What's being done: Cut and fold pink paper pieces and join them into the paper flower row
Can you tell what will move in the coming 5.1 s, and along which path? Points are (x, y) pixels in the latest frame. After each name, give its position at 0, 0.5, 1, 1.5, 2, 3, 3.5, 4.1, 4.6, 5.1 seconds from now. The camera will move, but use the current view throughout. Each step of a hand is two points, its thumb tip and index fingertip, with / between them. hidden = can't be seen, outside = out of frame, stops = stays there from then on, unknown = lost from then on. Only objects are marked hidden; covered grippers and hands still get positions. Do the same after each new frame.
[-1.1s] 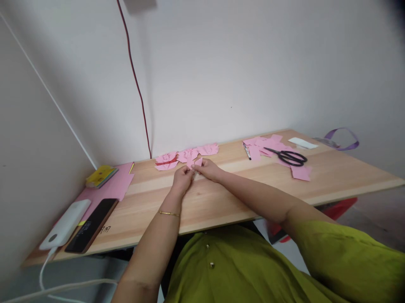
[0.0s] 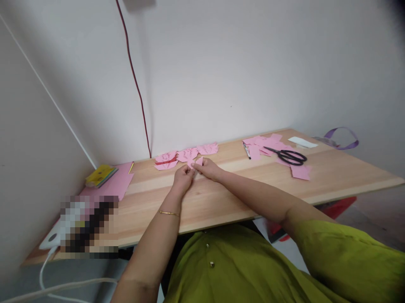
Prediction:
right hand: (192, 164)/(197, 170) (191, 165)/(195, 168) (192, 166)/(193, 161) (191, 166)/(195, 168) stops

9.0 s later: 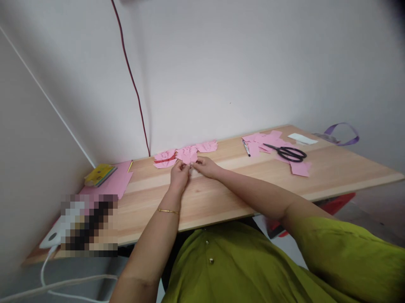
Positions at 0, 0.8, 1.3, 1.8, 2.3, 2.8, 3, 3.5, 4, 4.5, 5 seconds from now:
right hand: (191, 164)/(192, 167) (191, 164)/(191, 166) (191, 162)/(195, 166) (191, 164)/(190, 164) (191, 163)/(191, 164) (191, 165)/(190, 163) (191, 164)/(193, 165) (192, 159)/(194, 164) (196, 155)/(196, 155) (195, 166)/(193, 163) (197, 168)/(194, 166)

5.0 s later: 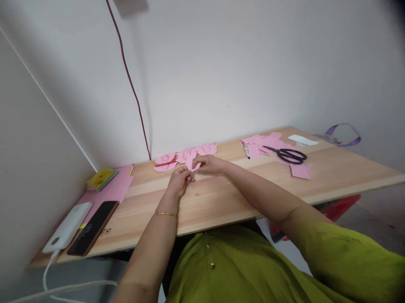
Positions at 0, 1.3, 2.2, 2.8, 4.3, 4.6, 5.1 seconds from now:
right hand: (197, 171)/(193, 169) (195, 166)/(196, 165) (194, 165)/(196, 163) (195, 165)/(195, 161) (192, 167)/(195, 170) (192, 165)/(193, 168) (194, 159)/(195, 163)

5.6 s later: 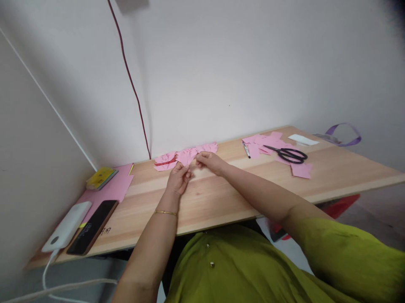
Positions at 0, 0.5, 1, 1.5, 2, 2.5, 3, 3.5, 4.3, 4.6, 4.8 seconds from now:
right hand: (195, 156)/(198, 161) (195, 158)/(198, 161) (196, 156)/(199, 159) (196, 157)/(199, 160) (195, 166)/(195, 164) (194, 168)/(195, 167) (194, 169)/(196, 168) (194, 169)/(196, 168) (194, 169)/(196, 169) (193, 166)/(196, 169) (192, 163)/(196, 168)

